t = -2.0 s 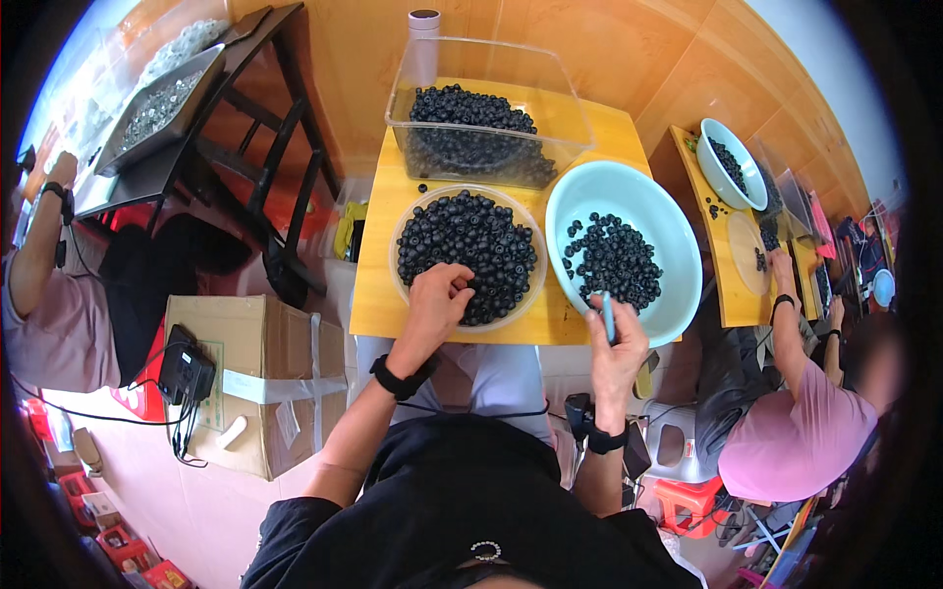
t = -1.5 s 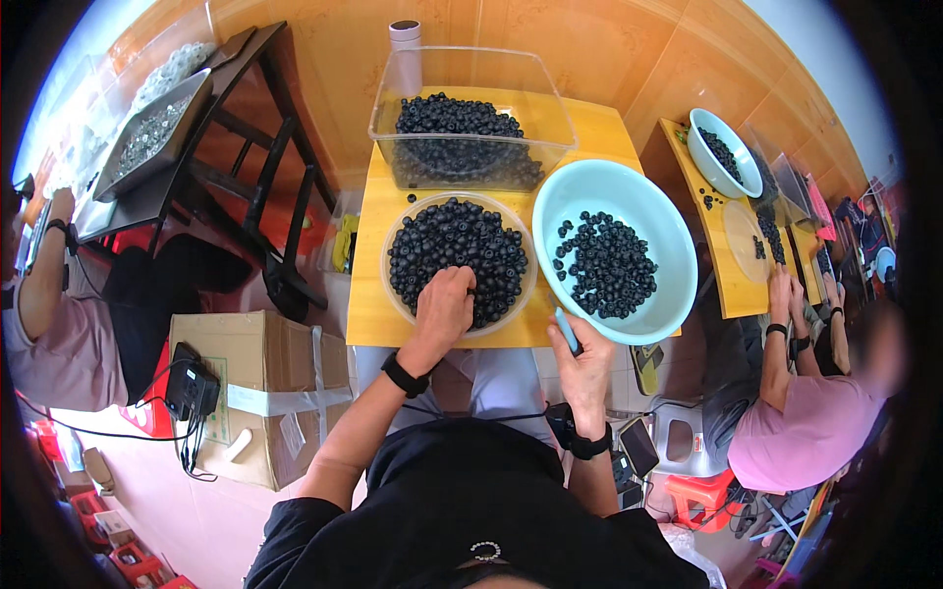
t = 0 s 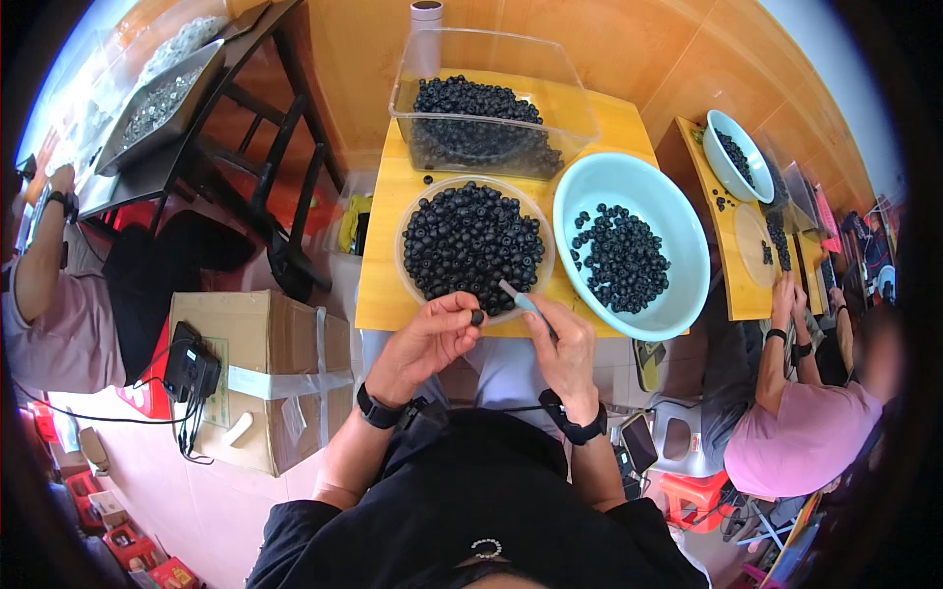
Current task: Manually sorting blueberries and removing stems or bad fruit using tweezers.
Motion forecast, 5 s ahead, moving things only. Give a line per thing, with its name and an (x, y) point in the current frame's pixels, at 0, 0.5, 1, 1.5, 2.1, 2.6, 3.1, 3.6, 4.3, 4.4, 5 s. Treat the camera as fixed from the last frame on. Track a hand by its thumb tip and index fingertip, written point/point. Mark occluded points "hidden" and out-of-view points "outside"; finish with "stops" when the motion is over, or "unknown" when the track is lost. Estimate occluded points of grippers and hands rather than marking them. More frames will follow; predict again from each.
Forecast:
small blue-handled knife: (522, 300) (494, 325) (492, 323) (503, 305) (612, 264) (628, 308) (619, 312) (612, 317) (599, 315) (602, 316) (593, 317)
right hand: (529, 312)/(534, 295) (496, 339)/(499, 317) (493, 335)/(498, 314) (503, 316)/(504, 298) (599, 277)/(620, 244) (612, 310)/(621, 286) (607, 317)/(608, 304) (599, 320)/(602, 305) (591, 319)/(597, 304) (592, 320)/(599, 306) (584, 321)/(592, 308)

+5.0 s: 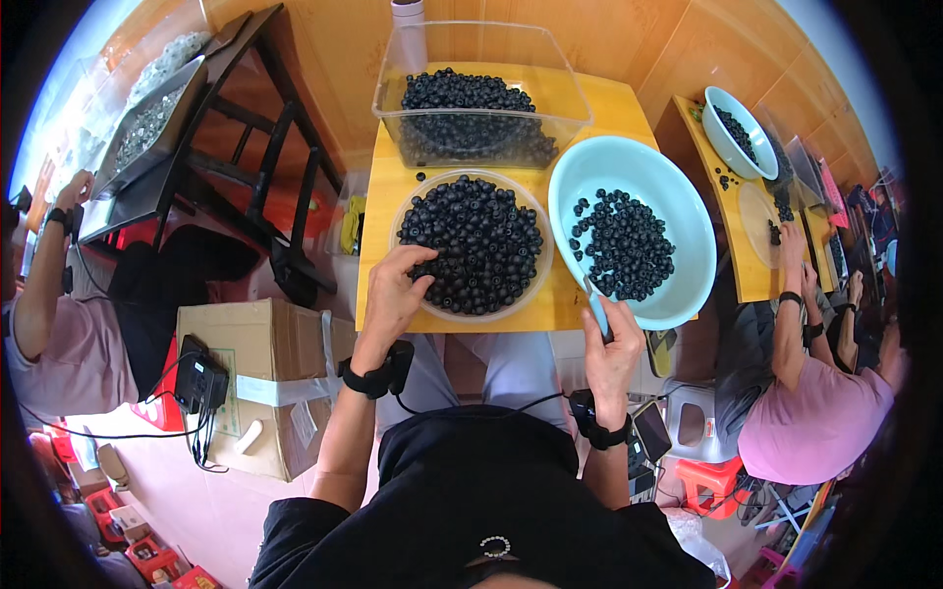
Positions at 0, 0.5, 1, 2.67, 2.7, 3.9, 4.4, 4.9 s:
small blue-handled knife: (597, 308) (580, 314) (526, 314) (528, 319) (549, 310) (604, 300) (564, 319) (558, 324)
black berry-like bead: hidden hidden (470, 285) (475, 320) (474, 322) hidden hidden hidden
left hand: (429, 282)/(434, 252) (459, 279)/(462, 258) (457, 284)/(471, 268) (463, 319)/(466, 308) (463, 321)/(467, 309) (444, 280)/(442, 263) (455, 270)/(458, 259) (462, 269)/(467, 261)
right hand: (588, 312)/(596, 298) (575, 318)/(580, 302) (525, 324)/(526, 302) (525, 332)/(525, 308) (535, 328)/(535, 303) (595, 308)/(608, 282) (559, 324)/(562, 310) (551, 329)/(553, 315)

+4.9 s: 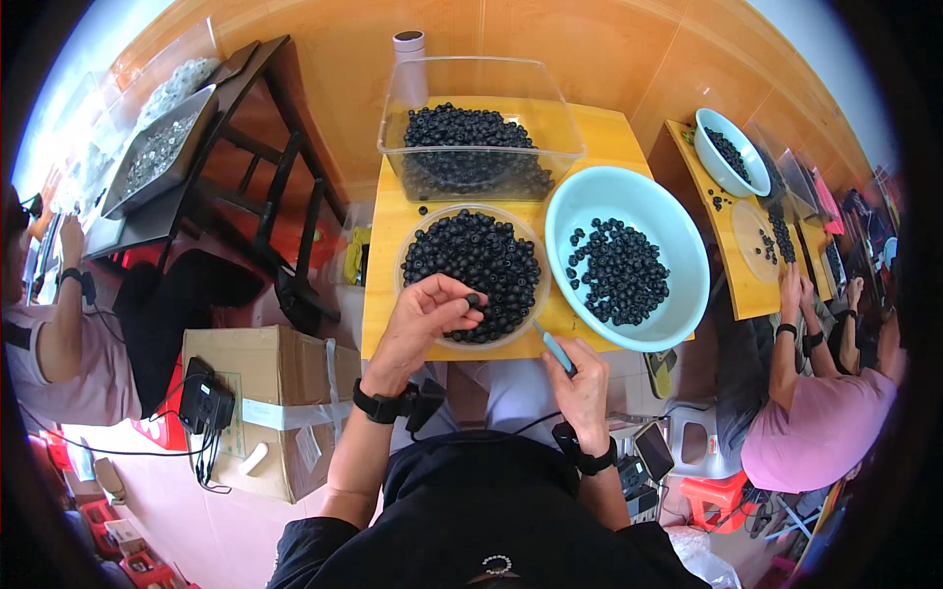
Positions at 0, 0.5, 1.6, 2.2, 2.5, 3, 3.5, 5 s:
small blue-handled knife: (556, 349) (503, 347) (531, 332) (489, 355) (494, 359) (605, 282) (583, 328) (491, 351)
black berry-like bead: (473, 300) (470, 325) (465, 342) (471, 340) hidden hidden hidden hidden
left hand: (463, 299)/(467, 291) (456, 328)/(469, 311) (452, 342)/(455, 331) (456, 341)/(462, 329) (471, 355)/(474, 337) (435, 299)/(434, 296) (455, 301)/(450, 289) (453, 341)/(461, 330)
right hand: (549, 354)/(550, 340) (504, 359)/(505, 339) (532, 340)/(533, 327) (493, 369)/(494, 346) (491, 368)/(494, 342) (601, 295)/(611, 265) (577, 331)/(582, 314) (493, 363)/(495, 340)

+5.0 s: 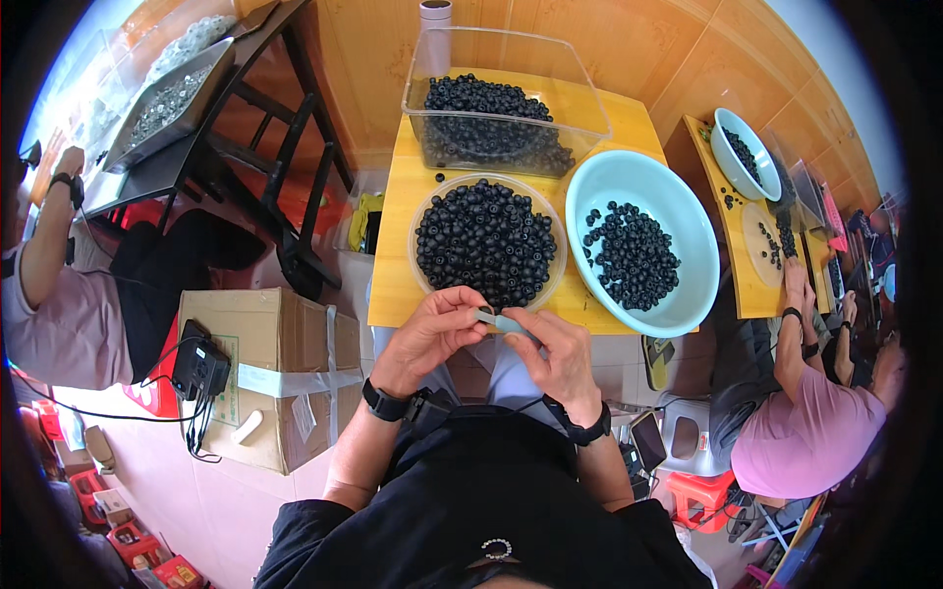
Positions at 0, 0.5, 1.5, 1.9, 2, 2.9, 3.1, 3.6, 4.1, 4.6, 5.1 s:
small blue-handled knife: (507, 324) (524, 322) (655, 283) (581, 315) (573, 319) (516, 337) (509, 344) (526, 321) (512, 328) (510, 328) (525, 320)
left hand: (469, 311)/(477, 301) (475, 320)/(480, 306) (440, 279)/(437, 267) (465, 291)/(459, 275) (463, 289)/(458, 275) (496, 335)/(496, 315) (499, 345)/(502, 321) (478, 308)/(486, 296) (479, 312)/(483, 298) (478, 316)/(480, 309) (479, 326)/(479, 313)
right hand: (508, 337)/(512, 313) (510, 335)/(513, 309) (632, 290)/(652, 261) (573, 320)/(577, 306) (564, 325)/(567, 312) (498, 353)/(498, 326) (496, 363)/(493, 339) (521, 335)/(524, 313) (513, 340)/(516, 321) (512, 339)/(513, 321) (509, 337)/(514, 309)

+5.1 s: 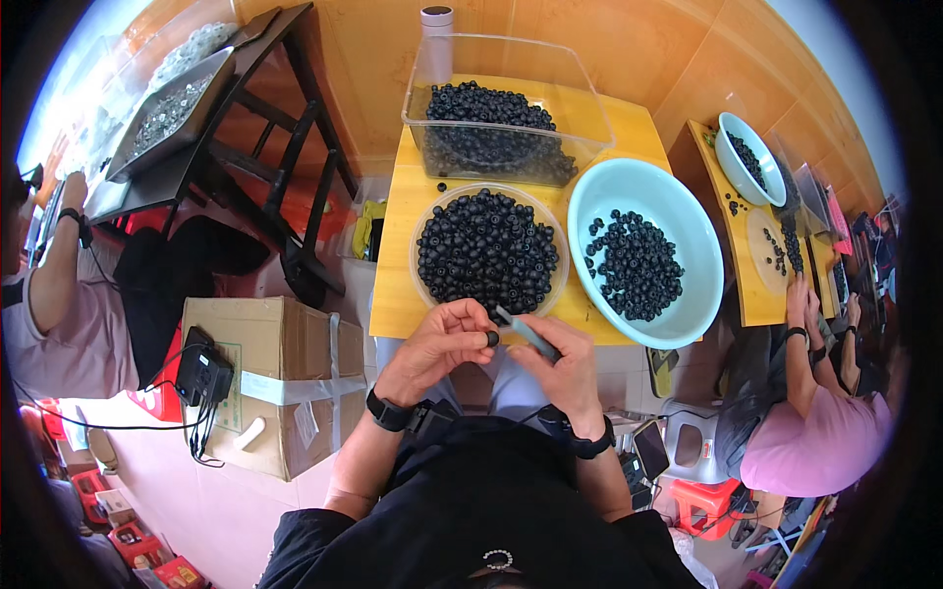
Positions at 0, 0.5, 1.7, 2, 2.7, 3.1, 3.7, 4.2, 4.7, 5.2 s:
small blue-handled knife: (526, 333) (575, 325) (517, 331) (507, 331) (536, 310) (509, 335) (505, 332) (507, 343) (662, 279) (592, 324)
black berry-like bead: (491, 337) (558, 322) hidden hidden hidden hidden hidden hidden hidden hidden
left hand: (480, 339)/(479, 325) (488, 325)/(484, 317) (474, 304)/(481, 290) (472, 310)/(483, 299) (473, 324)/(482, 313) (472, 315)/(480, 304) (465, 320)/(473, 310) (485, 339)/(488, 322) (453, 296)/(454, 287) (482, 315)/(483, 298)
right hand: (509, 349)/(515, 321) (552, 334)/(560, 312) (519, 342)/(521, 323) (510, 347)/(513, 325) (541, 321)/(542, 306) (512, 348)/(514, 325) (511, 344)/(511, 324) (500, 361)/(500, 334) (647, 287)/(665, 263) (584, 327)/(591, 311)

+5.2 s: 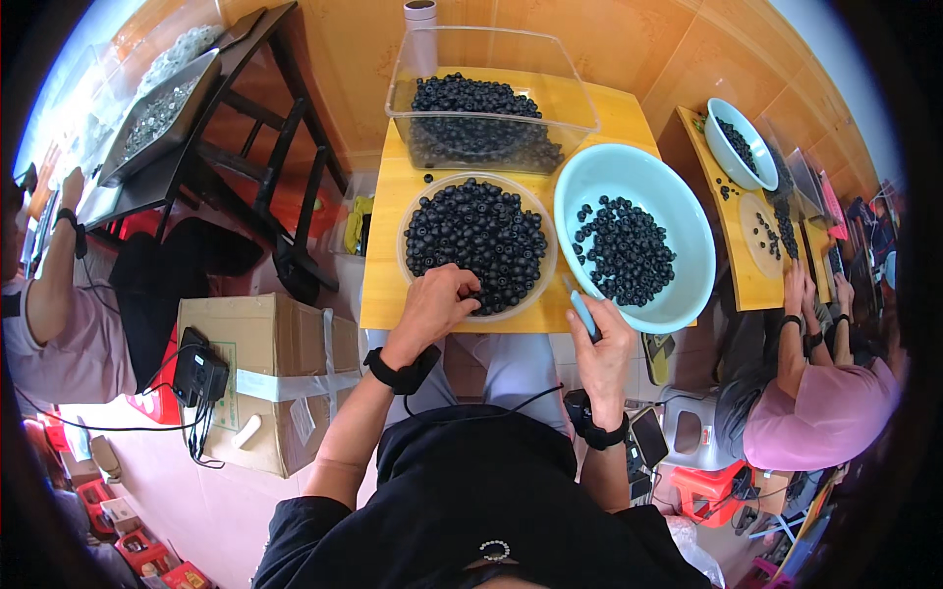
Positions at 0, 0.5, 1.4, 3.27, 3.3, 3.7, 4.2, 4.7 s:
small blue-handled knife: (581, 309) (561, 321) (502, 323) (611, 285) (605, 290) (546, 317) (496, 327) (516, 296)
black berry-like bead: hidden (470, 288) (480, 308) hidden hidden hidden hidden hidden
black berry-like bead: hidden hidden hidden hidden hidden (469, 283) (476, 308) (471, 329)
left hand: (471, 305)/(471, 288) (465, 291)/(470, 277) (464, 309)/(472, 296) (467, 283)/(465, 264) (468, 285)/(467, 266) (459, 281)/(470, 268) (461, 310)/(470, 295) (459, 327)/(464, 316)
right hand: (573, 313)/(578, 296) (553, 327)/(557, 311) (508, 336)/(507, 313) (602, 290)/(614, 270) (595, 296)/(605, 277) (541, 325)/(542, 308) (496, 341)/(502, 323) (514, 313)/(520, 301)

